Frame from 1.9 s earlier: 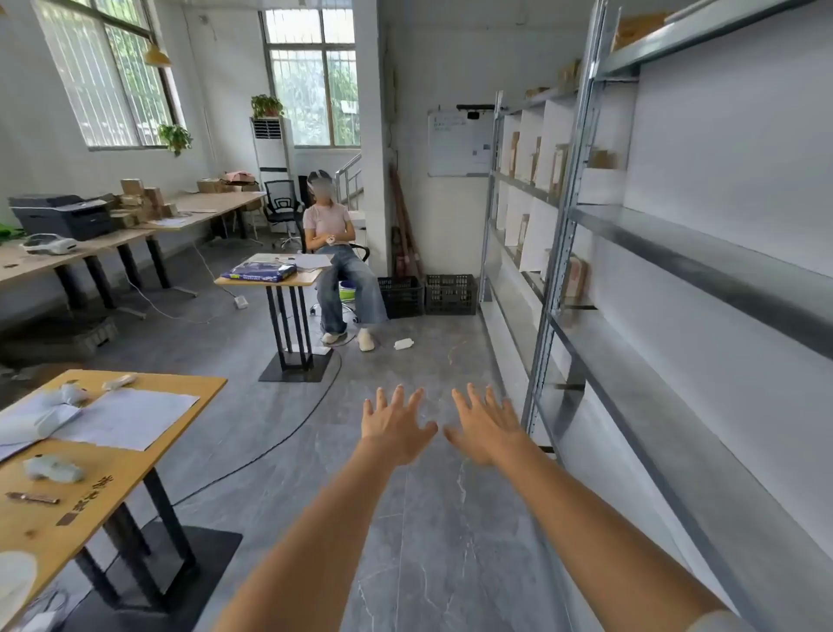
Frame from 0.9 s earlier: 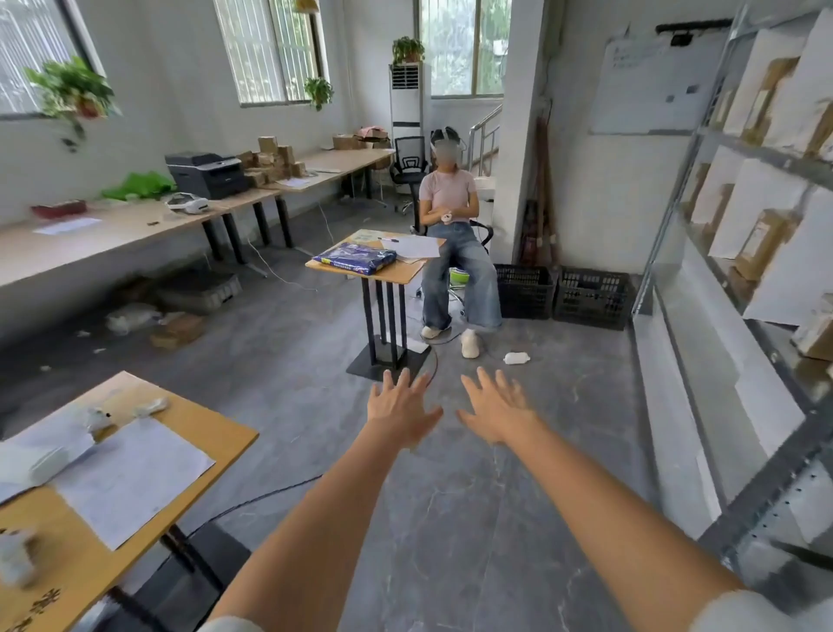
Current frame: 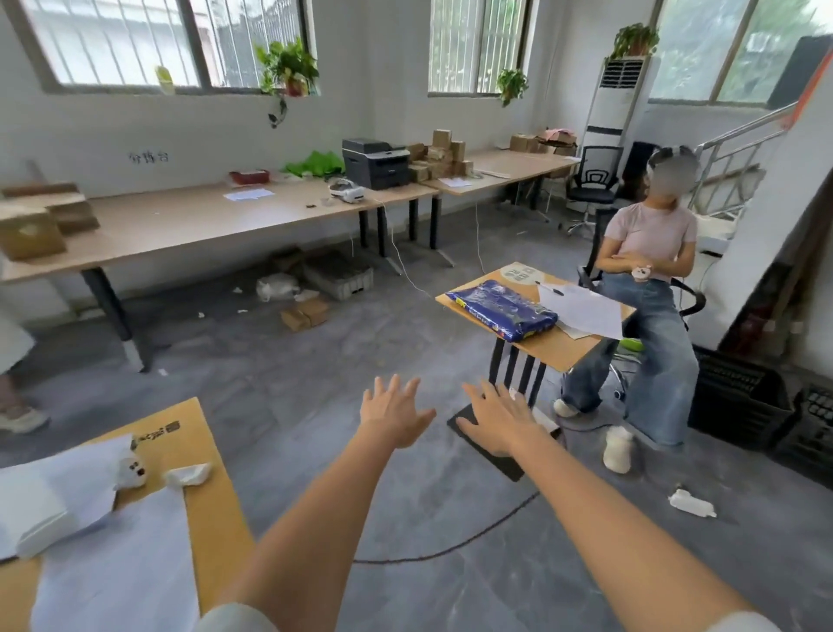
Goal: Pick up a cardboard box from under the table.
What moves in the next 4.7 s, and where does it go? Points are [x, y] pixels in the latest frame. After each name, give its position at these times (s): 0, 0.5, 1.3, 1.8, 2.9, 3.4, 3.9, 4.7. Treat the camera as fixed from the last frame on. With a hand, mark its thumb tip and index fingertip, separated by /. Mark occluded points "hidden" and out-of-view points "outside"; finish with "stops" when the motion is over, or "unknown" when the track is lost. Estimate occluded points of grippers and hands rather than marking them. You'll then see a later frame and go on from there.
long taped cardboard box with wraparound label: [297, 318] [297, 318] [297, 318] [297, 318] [297, 318] [295, 317] [296, 330] [295, 296]
left hand: [433, 406]/[416, 374] [416, 310]/[400, 294] [370, 233]/[360, 227] [342, 217]/[332, 214] [287, 238]/[281, 239] [295, 301]/[288, 304] [293, 312]/[285, 314] [289, 276]/[289, 278]
right hand: [459, 417]/[467, 380] [429, 314]/[429, 296] [388, 232]/[388, 226] [356, 216]/[353, 211] [298, 238]/[297, 238] [301, 304]/[298, 302] [301, 314]/[301, 311] [302, 273]/[300, 277]

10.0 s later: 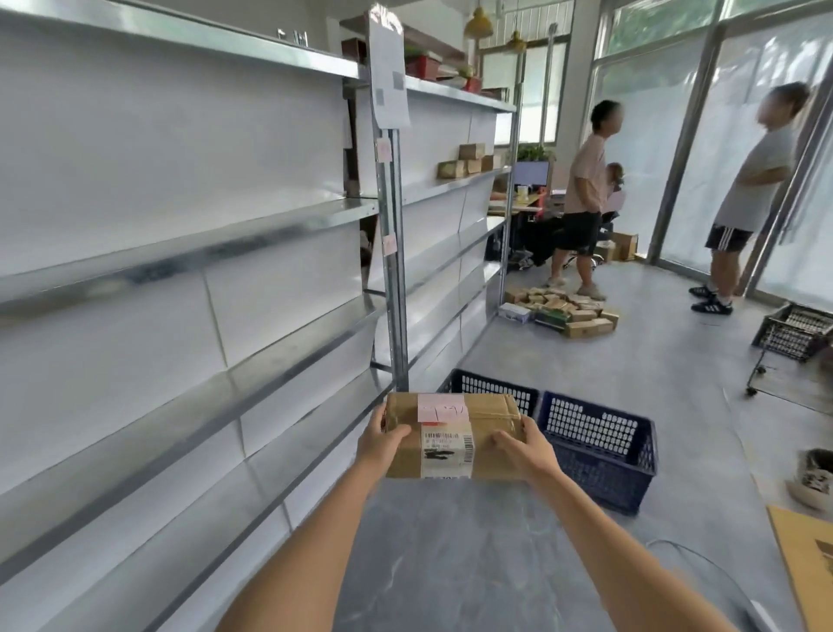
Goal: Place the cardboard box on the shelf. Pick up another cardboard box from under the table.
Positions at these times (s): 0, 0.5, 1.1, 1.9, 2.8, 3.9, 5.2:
long taped cardboard box with wraparound label: [454, 435] [458, 326] [415, 228] [353, 191] [355, 189] hidden hidden
left hand: [410, 425]/[391, 402] [429, 321]/[414, 313] [394, 224]/[380, 221] [344, 202]/[326, 195] [339, 223]/[315, 216] outside unknown
right hand: [493, 434]/[505, 419] [482, 324]/[495, 319] [434, 225]/[442, 223] [363, 202]/[360, 192] [364, 219]/[362, 207] outside unknown

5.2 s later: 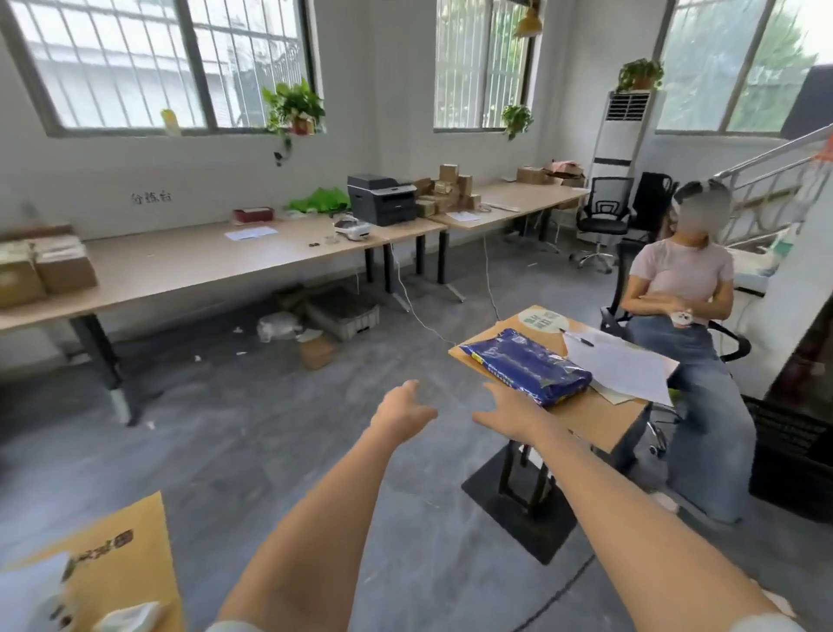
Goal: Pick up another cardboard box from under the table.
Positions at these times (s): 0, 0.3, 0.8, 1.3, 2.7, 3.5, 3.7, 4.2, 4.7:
wide cardboard box with pink note: [316, 352] [316, 352] [316, 352] [316, 352] [316, 352] [317, 352] [318, 357] [316, 350] [323, 312]
left hand: [434, 410]/[416, 382] [397, 335]/[377, 320] [374, 290]/[360, 283] [347, 258]/[337, 252] [301, 268]/[293, 270] [312, 335]/[302, 337] [311, 345]/[302, 346] [312, 338]/[306, 341] [316, 290]/[305, 294]
right hand: [470, 412]/[485, 381] [424, 331]/[434, 314] [384, 289]/[391, 279] [361, 254]/[365, 250] [312, 263]/[314, 265] [316, 334]/[318, 330] [318, 343]/[320, 338] [318, 334]/[321, 336] [331, 292]/[330, 294]

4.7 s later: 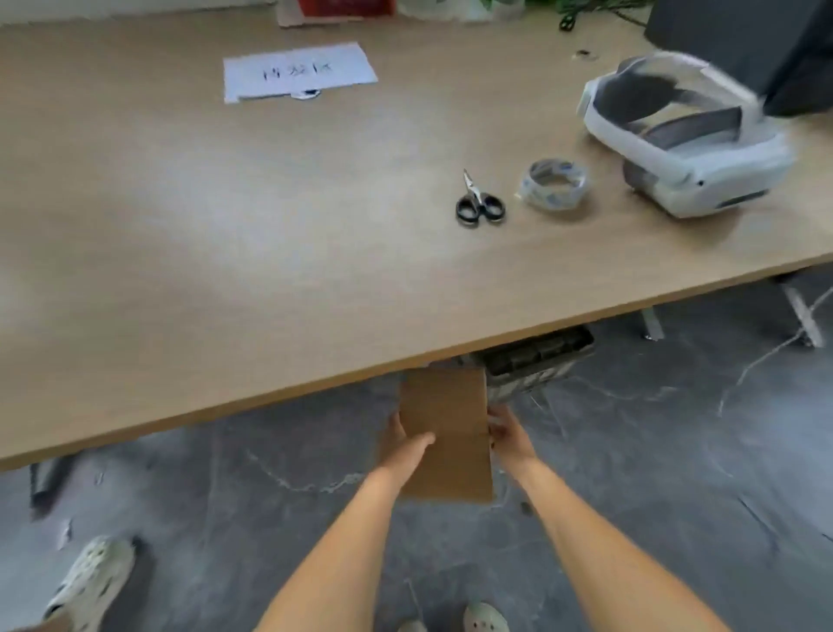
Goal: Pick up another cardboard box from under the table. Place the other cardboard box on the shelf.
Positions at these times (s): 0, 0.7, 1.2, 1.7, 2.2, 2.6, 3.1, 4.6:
wide cardboard box with pink note: [445, 434] [813, 609] hidden hidden hidden hidden hidden hidden
left hand: [434, 429]/[397, 407] outside unknown
right hand: [490, 427]/[483, 415] outside unknown

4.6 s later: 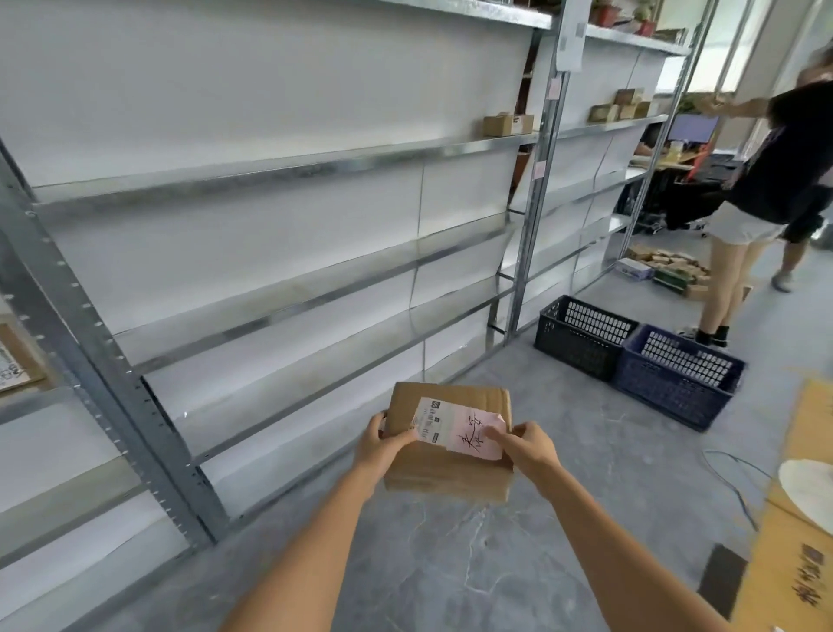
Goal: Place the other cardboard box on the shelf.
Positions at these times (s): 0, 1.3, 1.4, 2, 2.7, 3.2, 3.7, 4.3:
wide cardboard box with pink note: [448, 440] [539, 280] [545, 276] [585, 249] [587, 222] [540, 201] [521, 194] [506, 201]
left hand: [419, 430]/[398, 414] [527, 267]/[518, 257] [534, 262]/[527, 251] [574, 238]/[569, 231] [572, 208]/[559, 211] [527, 206]/[519, 204] [518, 201]/[508, 198] [506, 207]/[493, 205]
right hand: [481, 430]/[499, 445] [548, 273]/[567, 269] [554, 269]/[574, 266] [592, 239]/[611, 240] [605, 228]/[602, 216] [559, 200]/[558, 195] [533, 193]/[524, 191] [518, 203]/[512, 195]

